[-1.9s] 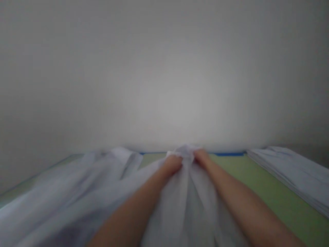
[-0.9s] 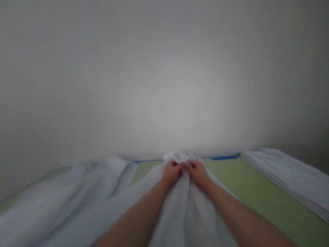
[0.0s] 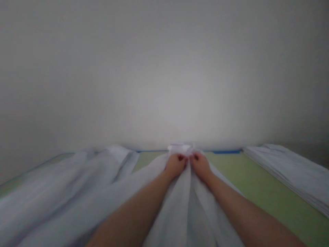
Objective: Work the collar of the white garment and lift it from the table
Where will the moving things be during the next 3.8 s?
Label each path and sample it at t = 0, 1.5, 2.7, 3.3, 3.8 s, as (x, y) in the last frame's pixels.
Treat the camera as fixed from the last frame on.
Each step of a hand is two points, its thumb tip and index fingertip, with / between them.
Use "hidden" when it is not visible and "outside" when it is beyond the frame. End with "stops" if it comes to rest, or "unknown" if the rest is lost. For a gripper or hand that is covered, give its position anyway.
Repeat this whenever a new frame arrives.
white collared shirt: (188, 200) (190, 202) (192, 208) (191, 213) (191, 216)

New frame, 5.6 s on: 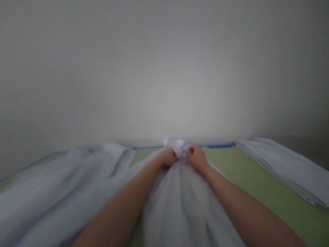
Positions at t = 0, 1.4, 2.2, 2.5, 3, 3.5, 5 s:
left hand: (178, 160)/(175, 163) (172, 173)/(170, 172) (174, 165)/(172, 167) (176, 163)/(172, 167) (178, 166)/(174, 168) (179, 169)/(177, 169) (182, 169)/(178, 168)
right hand: (190, 154)/(189, 152) (192, 156)/(193, 159) (190, 170)/(191, 172) (183, 168)/(185, 173) (183, 166)/(183, 170) (188, 161)/(188, 165) (185, 169)/(182, 167)

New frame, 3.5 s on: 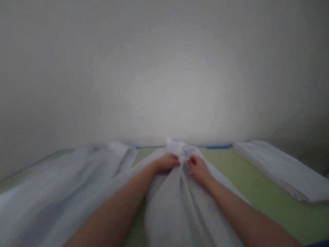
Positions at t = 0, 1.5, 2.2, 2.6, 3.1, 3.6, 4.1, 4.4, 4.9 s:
left hand: (179, 167)/(178, 168) (183, 167)/(179, 167) (183, 164)/(179, 167) (185, 157)/(182, 162) (183, 163)/(177, 164) (180, 200)/(175, 195) (172, 185)/(172, 186) (173, 169)/(173, 168) (174, 159)/(173, 160)
right hand: (188, 161)/(188, 164) (185, 167)/(183, 166) (185, 167)/(186, 167) (186, 162)/(188, 161) (189, 166)/(193, 168) (187, 172)/(193, 175) (191, 161)/(189, 163) (186, 161)/(184, 163) (188, 166)/(188, 169)

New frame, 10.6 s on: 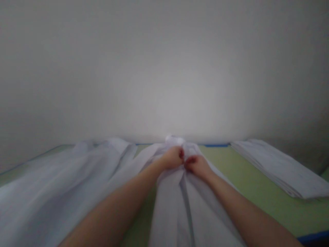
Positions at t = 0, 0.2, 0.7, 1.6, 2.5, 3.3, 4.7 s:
left hand: (181, 161)/(182, 159) (183, 161)/(183, 159) (184, 158)/(185, 157) (178, 163)/(169, 163) (183, 161)/(179, 162) (183, 162)/(183, 162) (184, 161)/(179, 163)
right hand: (186, 166)/(186, 166) (188, 166)/(187, 165) (184, 165)/(191, 163) (189, 165)/(188, 163) (192, 154)/(191, 153) (189, 159)/(187, 157) (186, 161)/(187, 161)

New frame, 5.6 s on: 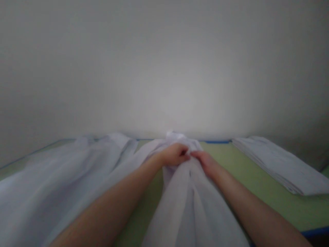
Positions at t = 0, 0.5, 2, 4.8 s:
white collared shirt: (189, 190) (188, 190) (190, 187) (194, 183)
left hand: (188, 157)/(184, 159) (182, 148)/(177, 152) (180, 158)/(183, 154) (190, 150)/(183, 146)

